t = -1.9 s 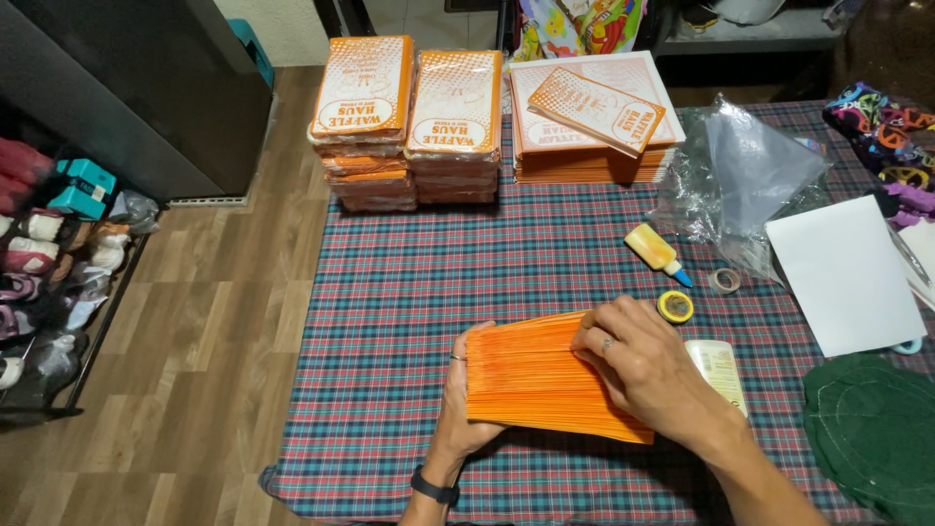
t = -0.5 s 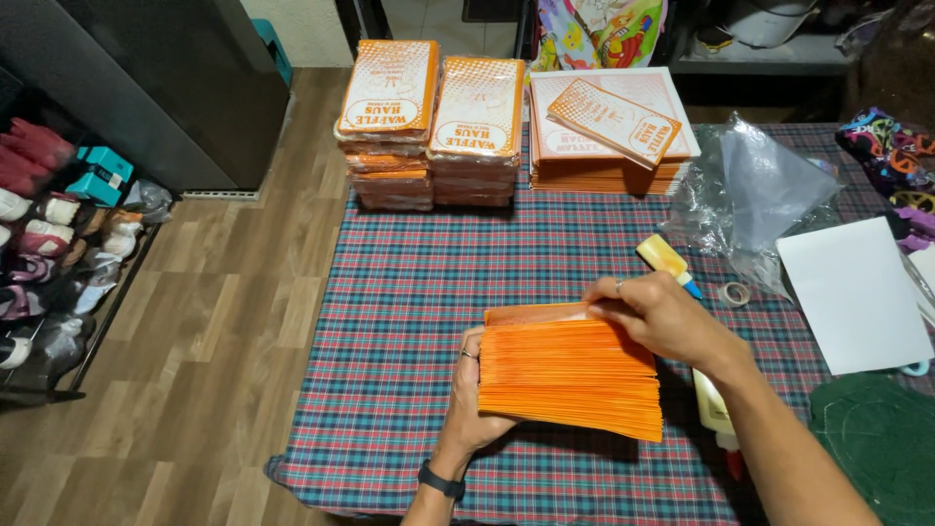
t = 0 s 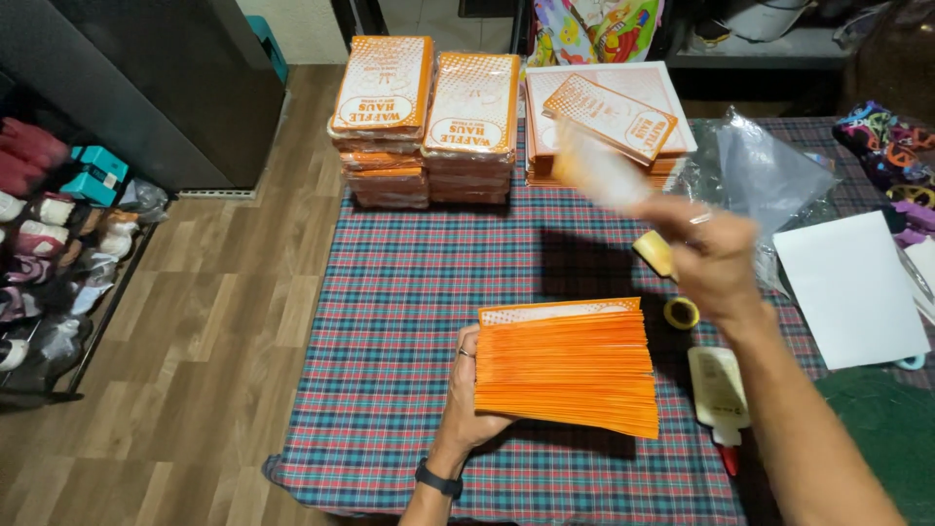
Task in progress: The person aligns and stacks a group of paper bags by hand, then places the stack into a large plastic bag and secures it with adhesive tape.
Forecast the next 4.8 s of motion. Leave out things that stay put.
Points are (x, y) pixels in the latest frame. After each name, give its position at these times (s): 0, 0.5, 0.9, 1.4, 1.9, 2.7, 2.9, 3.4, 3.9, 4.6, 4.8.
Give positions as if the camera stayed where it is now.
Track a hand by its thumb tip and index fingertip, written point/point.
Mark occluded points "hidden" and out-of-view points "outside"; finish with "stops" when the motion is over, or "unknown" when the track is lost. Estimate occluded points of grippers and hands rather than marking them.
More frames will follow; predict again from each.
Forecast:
single orange and white paper bag: (602, 172) (554, 315) hidden hidden hidden hidden hidden hidden hidden hidden hidden
left hand: (540, 399)/(506, 337) (540, 401)/(508, 336) (543, 395)/(497, 323) (545, 396)/(493, 327) (544, 401)/(502, 330) (532, 370)/(508, 330) (543, 379)/(519, 339) (509, 351)/(464, 336) (570, 403)/(553, 339) (575, 425)/(530, 321) (521, 372)/(530, 325)
right hand: (672, 236)/(638, 209) (608, 303)/(577, 309) (682, 325)/(598, 297) (673, 327)/(609, 317) (715, 339)/(657, 264) (683, 371)/(627, 312) (677, 399)/(606, 342) (599, 388)/(599, 353) (604, 388)/(614, 357) (539, 432)/(587, 339) (581, 380)/(586, 343)

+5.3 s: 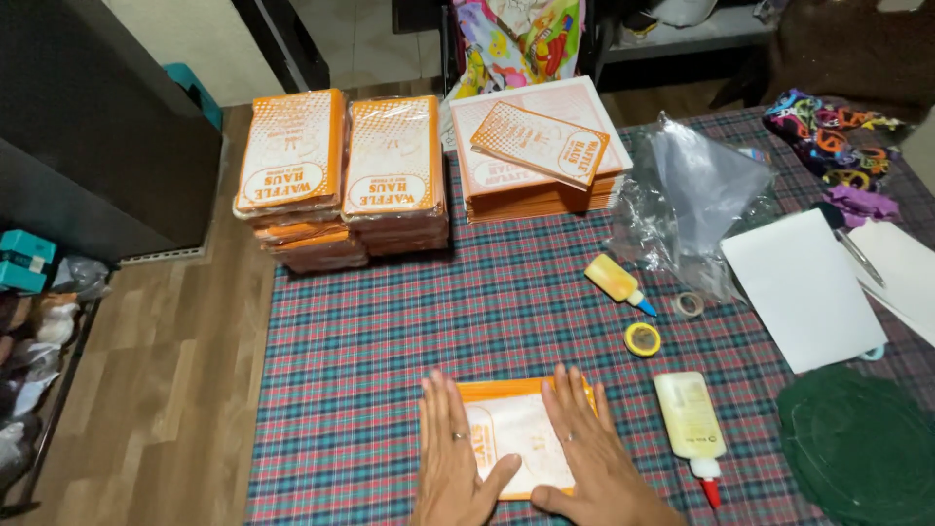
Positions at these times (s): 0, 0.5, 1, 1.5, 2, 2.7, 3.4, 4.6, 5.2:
stack of orange and white paper bags: (520, 435) (533, 441) (546, 460) (536, 447) (543, 468) (550, 464) (587, 458) (737, 446) (819, 360)
left hand: (517, 453)/(448, 381) (491, 445)/(470, 413) (520, 479)/(475, 439) (522, 507)/(455, 422) (523, 524)/(462, 429) (511, 454)/(460, 382) (638, 254)/(639, 255) (662, 252)/(650, 262) (673, 242)/(692, 232)
right hand: (528, 491)/(548, 384) (576, 436)/(593, 387) (578, 469)/(601, 377) (563, 487)/(609, 372) (567, 501)/(590, 388) (603, 455)/(605, 420) (645, 487)/(640, 448) (812, 469)/(818, 445) (887, 399)/(861, 369)

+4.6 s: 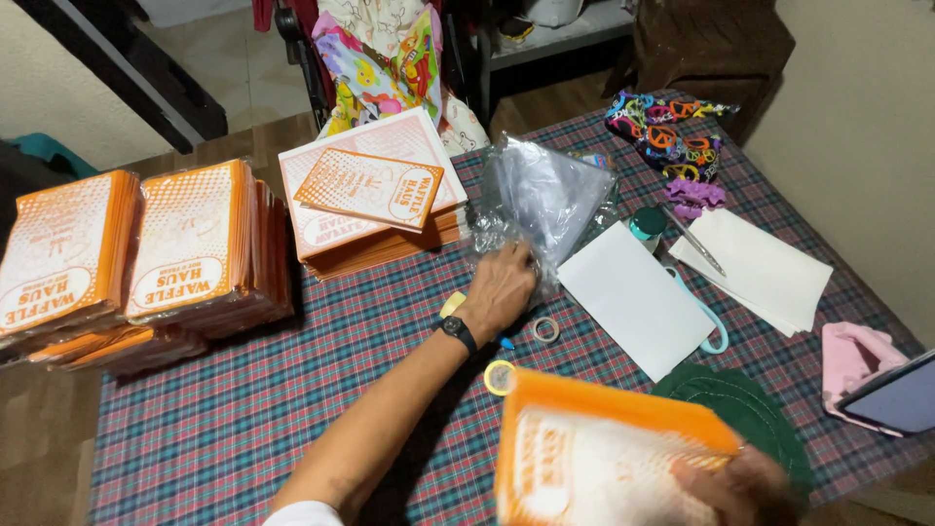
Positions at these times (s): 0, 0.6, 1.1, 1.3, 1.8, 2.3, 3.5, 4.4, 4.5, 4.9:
stack of orange and white paper bags: (614, 456) (661, 364) (590, 270) (594, 271) (612, 263) (531, 369) (571, 387) (419, 446) (396, 477) (417, 463)
clear plastic bag: hidden hidden (503, 256) (490, 268) (343, 356) outside (244, 494) outside outside outside
left hand: (525, 270)/(516, 281) (525, 261)/(538, 250) (495, 279)/(502, 271) (466, 288)/(468, 277) (245, 334)/(268, 348) (271, 437)/(250, 466) (372, 439)/(334, 445) outside outside outside
right hand: (676, 470)/(685, 440) (715, 397)/(700, 365) (617, 291)/(648, 289) (618, 289)/(651, 284) (640, 292)/(674, 276) (581, 395)/(590, 346) (618, 428)/(606, 395) (466, 500)/(449, 469) (446, 514)/(434, 473) (463, 495)/(451, 466)

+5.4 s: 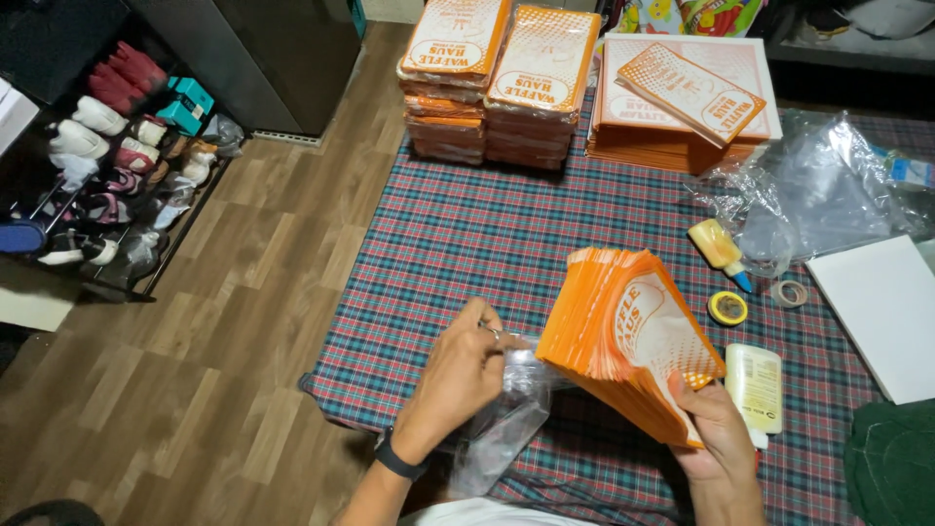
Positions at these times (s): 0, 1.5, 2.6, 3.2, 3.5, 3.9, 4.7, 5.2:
stack of orange and white paper bags: (631, 340) (624, 400) (634, 359) (626, 365) (630, 373) (624, 369) (638, 351) (685, 375)
clear plastic bag: (501, 416) (529, 379) (555, 333) (552, 340) (559, 353) (568, 360) (590, 319) (627, 347)
left hand: (485, 350)/(524, 346) (527, 458)/(586, 392) (528, 341)/(524, 333) (539, 362)/(549, 305) (529, 313)/(536, 310) (554, 297)/(556, 291) (602, 396)/(627, 374) (652, 350)/(684, 274)
right hand: (669, 377)/(664, 345) (666, 398)/(668, 366) (682, 385)/(692, 364) (666, 389)/(688, 361) (664, 394)/(687, 362) (662, 394)/(686, 358) (682, 384)/(709, 364) (705, 395)/(740, 366)

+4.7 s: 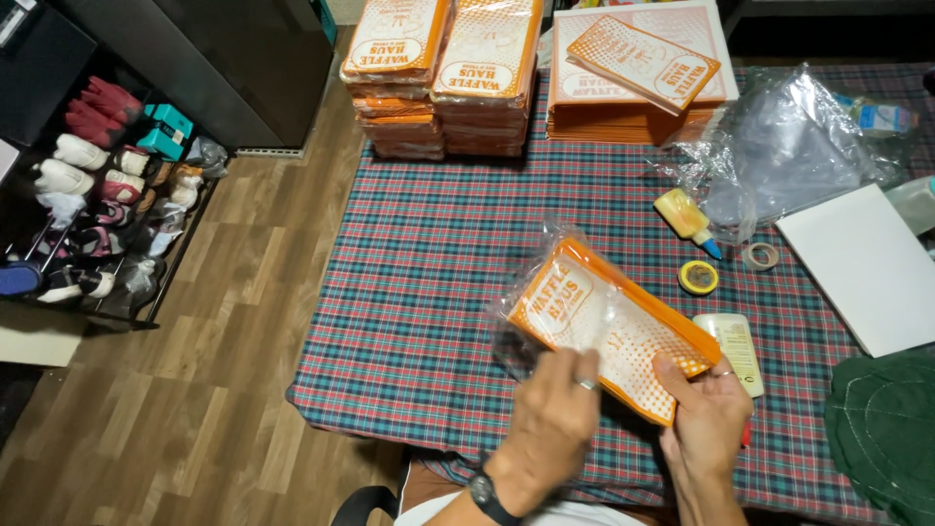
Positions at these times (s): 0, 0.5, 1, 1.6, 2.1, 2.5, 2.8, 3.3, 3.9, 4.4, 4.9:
stack of orange and white paper bags: (614, 330) (652, 351) (633, 328) (643, 307) (549, 249) (535, 272) (530, 261) (529, 250) (503, 264) (519, 242) (537, 270)
clear plastic bag: (552, 304) (581, 329) (558, 347) (580, 346) (560, 326) (573, 373) (557, 359) (546, 304) (573, 317) (553, 282) (549, 274)
left hand: (570, 379)/(592, 355) (608, 329)/(626, 250) (590, 396)/(577, 284) (604, 342)/(593, 296) (547, 284)/(523, 247) (542, 306)/(523, 257) (533, 302)/(513, 257) (546, 295)/(509, 218) (504, 282)/(495, 245) (518, 266)/(499, 241) (562, 286)/(498, 196)
right hand: (658, 359)/(685, 336) (681, 368)/(715, 336) (713, 331)/(686, 287) (698, 292)/(663, 232) (623, 324)/(692, 179) (608, 353)/(601, 299) (595, 348)/(596, 299) (600, 307)/(595, 235) (554, 291)/(545, 266) (568, 304)/(598, 159) (592, 277)/(613, 199)

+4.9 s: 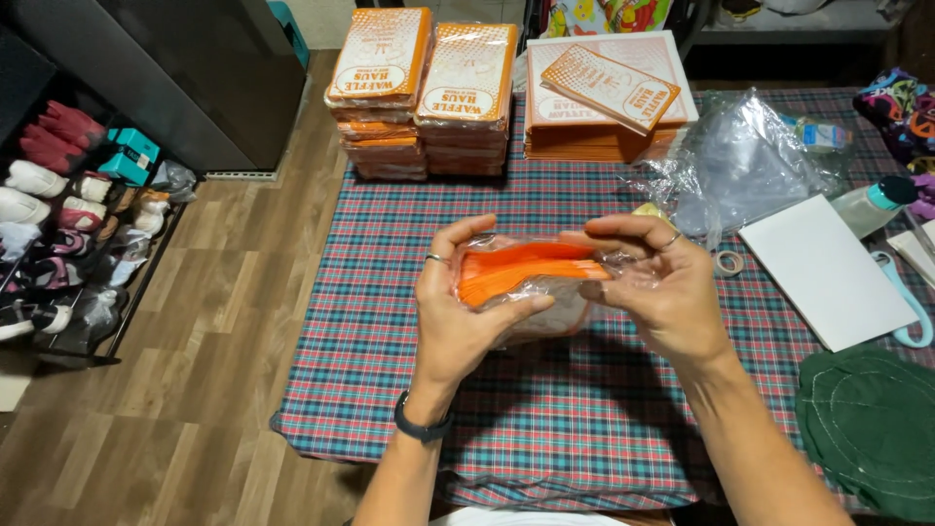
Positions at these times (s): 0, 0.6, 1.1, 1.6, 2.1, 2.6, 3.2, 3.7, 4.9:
stack of orange and white paper bags: (529, 285) (521, 282) (541, 286) (564, 297) (553, 279) (547, 283) (532, 288) (536, 293) (562, 295)
clear plastic bag: (541, 288) (530, 281) (545, 277) (576, 284) (558, 268) (557, 272) (540, 274) (545, 278) (566, 279)
left hand: (555, 299)/(490, 216) (552, 329)/(455, 231) (524, 293)/(436, 209) (590, 324)/(508, 227) (579, 322)/(499, 226) (570, 312)/(501, 233) (547, 307)/(485, 236) (550, 314)/(491, 239) (539, 280)/(503, 243)
right hand: (580, 290)/(596, 215) (544, 304)/(575, 209) (583, 253)/(599, 183) (593, 287)/(609, 235) (592, 343)/(638, 228) (572, 337)/(585, 316) (574, 341)/(585, 332) (575, 347)/(580, 339) (640, 237)/(619, 241)

